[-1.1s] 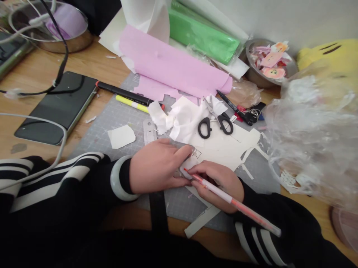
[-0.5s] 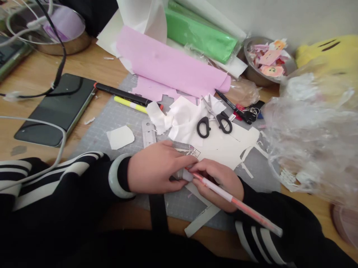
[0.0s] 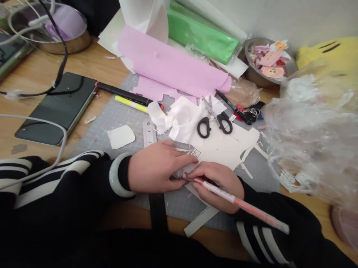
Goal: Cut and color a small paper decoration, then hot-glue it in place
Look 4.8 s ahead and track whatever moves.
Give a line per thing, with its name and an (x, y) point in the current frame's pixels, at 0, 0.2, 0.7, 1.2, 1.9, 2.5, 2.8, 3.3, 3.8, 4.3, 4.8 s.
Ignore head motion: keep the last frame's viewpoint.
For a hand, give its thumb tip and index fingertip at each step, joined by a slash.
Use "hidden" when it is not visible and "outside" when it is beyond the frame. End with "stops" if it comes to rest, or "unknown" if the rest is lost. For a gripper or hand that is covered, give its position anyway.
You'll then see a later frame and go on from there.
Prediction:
coral marker pen: (238, 203) (237, 201) (236, 202) (235, 197) (234, 194) (234, 193) (238, 195) (235, 194) stops
left hand: (186, 178)/(196, 164) (186, 178)/(192, 167) (186, 177)/(196, 163) (187, 176)/(195, 165) (186, 177)/(194, 165) (187, 178)/(193, 166) (186, 177)/(191, 166) (187, 184)/(177, 165) (185, 179)/(183, 162) stops
right hand: (193, 182)/(188, 180) (196, 176)/(189, 170) (195, 182)/(195, 181) (196, 177)/(192, 176) (193, 177)/(190, 176) (193, 178)/(190, 176) (195, 177)/(192, 176) (194, 180)/(189, 178) (195, 175)/(189, 170) stops

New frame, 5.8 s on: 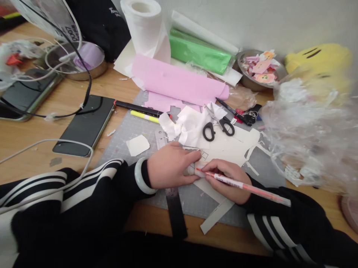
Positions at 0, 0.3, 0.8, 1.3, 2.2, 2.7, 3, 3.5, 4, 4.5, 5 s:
left hand: (199, 176)/(195, 162) (199, 174)/(195, 162) (199, 174)/(195, 161) (194, 177)/(197, 167) (198, 184)/(195, 168) (197, 181)/(195, 167) (198, 182)/(195, 167) (196, 181)/(197, 167) (199, 181)/(197, 164) stops

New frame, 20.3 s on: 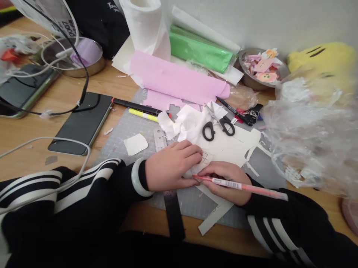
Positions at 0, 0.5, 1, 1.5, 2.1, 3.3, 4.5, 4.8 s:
right hand: (201, 178)/(197, 178) (201, 177)/(194, 173) (201, 177)/(195, 173) (202, 172)/(194, 169) (202, 172)/(194, 170) (203, 175)/(196, 174) (205, 176)/(199, 178) (205, 176)/(199, 177)

